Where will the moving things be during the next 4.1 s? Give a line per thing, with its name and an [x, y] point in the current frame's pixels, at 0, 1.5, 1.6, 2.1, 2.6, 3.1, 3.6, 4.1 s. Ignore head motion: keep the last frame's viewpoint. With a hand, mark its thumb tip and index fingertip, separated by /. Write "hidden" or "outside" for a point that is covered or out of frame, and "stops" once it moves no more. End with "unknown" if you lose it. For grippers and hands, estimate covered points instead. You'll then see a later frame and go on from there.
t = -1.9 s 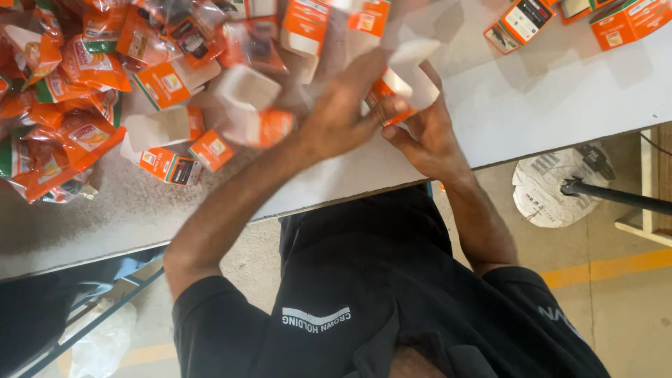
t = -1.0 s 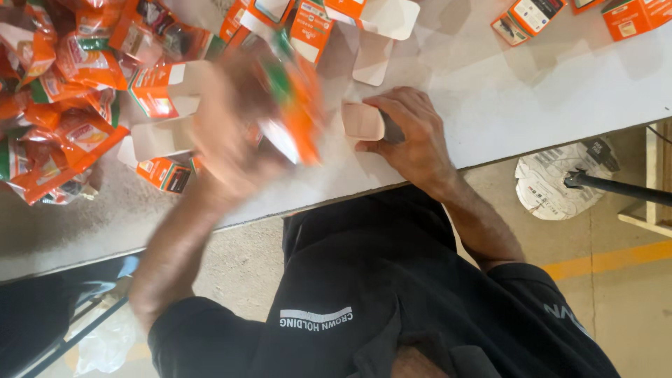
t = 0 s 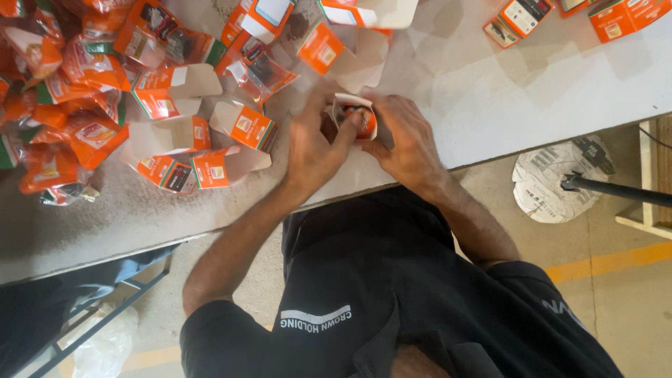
small orange carton: [355, 116] [353, 129] [361, 125] [472, 16] stops
small orange carton: [336, 53] [336, 53] [336, 53] [383, 88] [427, 51] [350, 144] [353, 140] [354, 117]
orange plastic packet: [257, 76] [257, 76] [257, 76] [257, 76] [276, 55] [347, 156] [355, 145] [355, 128]
left hand: [353, 115]/[342, 94] [350, 158]/[344, 145] [347, 143]/[355, 125] [368, 146]/[369, 110] [283, 70]/[279, 33] [350, 172]/[349, 182] [365, 135]/[347, 121] [357, 110]/[343, 100]
right hand: [361, 146]/[372, 96] [362, 146]/[361, 105] [373, 135]/[373, 94] [376, 121]/[400, 66] [434, 76]/[438, 45] [358, 150]/[356, 116] [355, 157]/[354, 116] [358, 152]/[376, 103]

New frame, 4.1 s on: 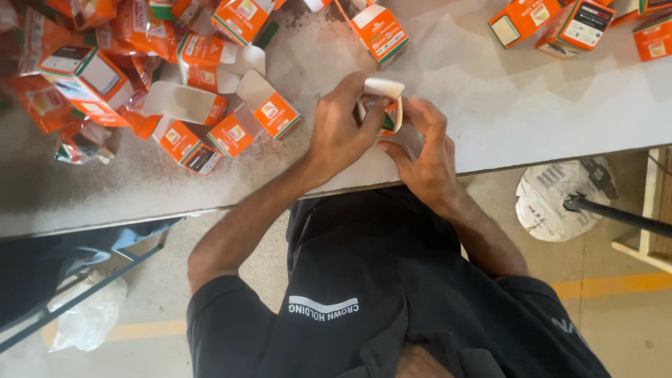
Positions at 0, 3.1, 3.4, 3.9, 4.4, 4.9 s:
small orange carton: [382, 107] [604, 15] stops
left hand: [384, 101]/[372, 89] outside [386, 135]/[393, 132] [383, 103]/[379, 94] [364, 95]/[382, 92] [384, 143]/[385, 108]
right hand: [378, 144]/[406, 96] [384, 133]/[402, 86] [386, 135]/[394, 94] [381, 140]/[397, 93] [392, 128]/[387, 95] [394, 126]/[411, 104]

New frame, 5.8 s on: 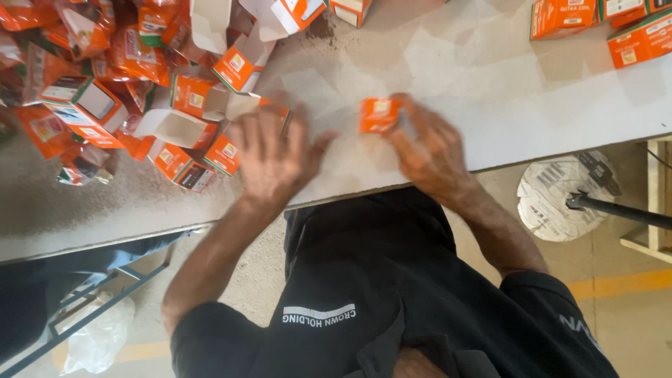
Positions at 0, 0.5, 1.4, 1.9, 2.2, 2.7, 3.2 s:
small orange carton: [379, 116] [571, 16] stops
small orange carton: [262, 113] [364, 101] [361, 117] stops
left hand: [328, 131]/[292, 104] [266, 82]/[259, 71] [359, 135]/[365, 125] [363, 127]/[350, 88] [367, 123]/[359, 101] [367, 117]/[357, 109] [357, 114]/[362, 109]
right hand: [401, 124]/[393, 113] [364, 132]/[381, 80] [371, 149]/[374, 112] [366, 150]/[374, 106] [367, 145]/[377, 101] [368, 144]/[382, 105] [372, 144]/[368, 117]

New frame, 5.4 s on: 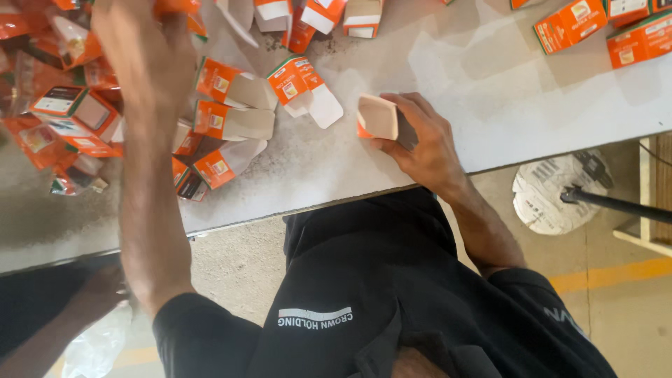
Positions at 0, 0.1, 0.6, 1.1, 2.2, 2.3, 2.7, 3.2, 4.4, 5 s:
small orange carton: [377, 119] [373, 123] [364, 124] [361, 122] [365, 127] [365, 128] [460, 56] [522, 29] stops
small orange carton: [302, 89] [302, 89] [302, 89] [302, 89] [302, 89] [302, 89] [303, 58] [363, 118] [342, 113] [339, 115]
orange plastic packet: [176, 13] [233, 67] [364, 137] [358, 120] hidden hidden hidden hidden hidden hidden
orange plastic packet: [135, 58] [135, 58] [135, 58] [135, 58] [135, 58] [135, 58] [135, 58] [135, 58] [337, 113] [335, 119]
left hand: [183, 27]/outside [254, 96]/[255, 70] [370, 143]/[363, 117] [355, 117]/[346, 110] [363, 148]/[362, 131] [365, 153]/[360, 137] [309, 103]/[342, 76] [281, 107]/[278, 65] [341, 109]/[333, 100] [327, 112]/[344, 101]
right hand: [373, 143]/[385, 97] [370, 146]/[382, 104] [370, 144]/[377, 106] [364, 149]/[381, 106] [369, 142]/[385, 120] [368, 144]/[380, 123] [424, 103]/[440, 74] [357, 140]/[381, 80] [358, 141]/[357, 98] [362, 136]/[343, 104]

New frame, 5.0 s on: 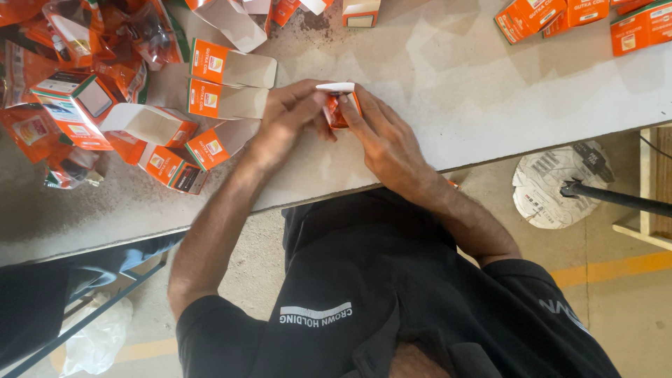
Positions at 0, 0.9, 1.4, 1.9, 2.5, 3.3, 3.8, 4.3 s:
small orange carton: [340, 106] [350, 110] [457, 34] [536, 11] stops
small orange carton: [225, 101] [225, 101] [295, 97] [372, 93] [357, 113] [353, 98] [355, 98] [349, 108]
orange plastic packet: hidden hidden hidden hidden [195, 54] [359, 120] [360, 116] [355, 111]
left hand: [328, 103]/[344, 92] [351, 136]/[343, 124] [272, 92]/[251, 56] [293, 104]/[285, 83] [226, 82]/[201, 51] [362, 114]/[361, 103] [353, 94]/[341, 88] [350, 107]/[340, 89]
right hand: [363, 129]/[344, 95] [356, 131]/[365, 80] [404, 90]/[432, 54] [356, 116]/[380, 68] [357, 139]/[368, 96] [362, 131]/[367, 91] [355, 138]/[368, 87] [356, 139]/[368, 92]

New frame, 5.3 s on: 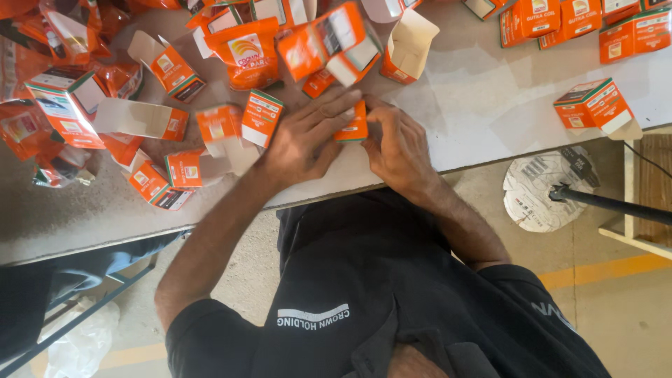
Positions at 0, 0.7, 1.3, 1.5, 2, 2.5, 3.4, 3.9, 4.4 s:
small orange carton: [352, 121] [370, 129] [590, 63] stops
small orange carton: [407, 48] [407, 48] [441, 49] [359, 148] [362, 127] [360, 126] [352, 106] [351, 116] [348, 115]
orange plastic packet: [247, 55] [247, 55] [246, 42] [254, 24] [352, 130] [357, 122] [349, 116] [353, 120] hidden
left hand: [343, 138]/[350, 113] [344, 149]/[342, 135] [257, 75]/[255, 39] [268, 56]/[257, 23] [345, 148]/[348, 147] [362, 125]/[353, 117] [356, 142]/[358, 126] [350, 109]/[335, 104] [338, 111]/[345, 108]
right hand: [363, 135]/[370, 112] [384, 145]/[386, 122] [413, 86]/[452, 47] [363, 154]/[380, 115] [365, 143]/[360, 105] [361, 148]/[364, 104] [354, 146]/[363, 102] [358, 144]/[375, 101] [359, 140]/[356, 107]

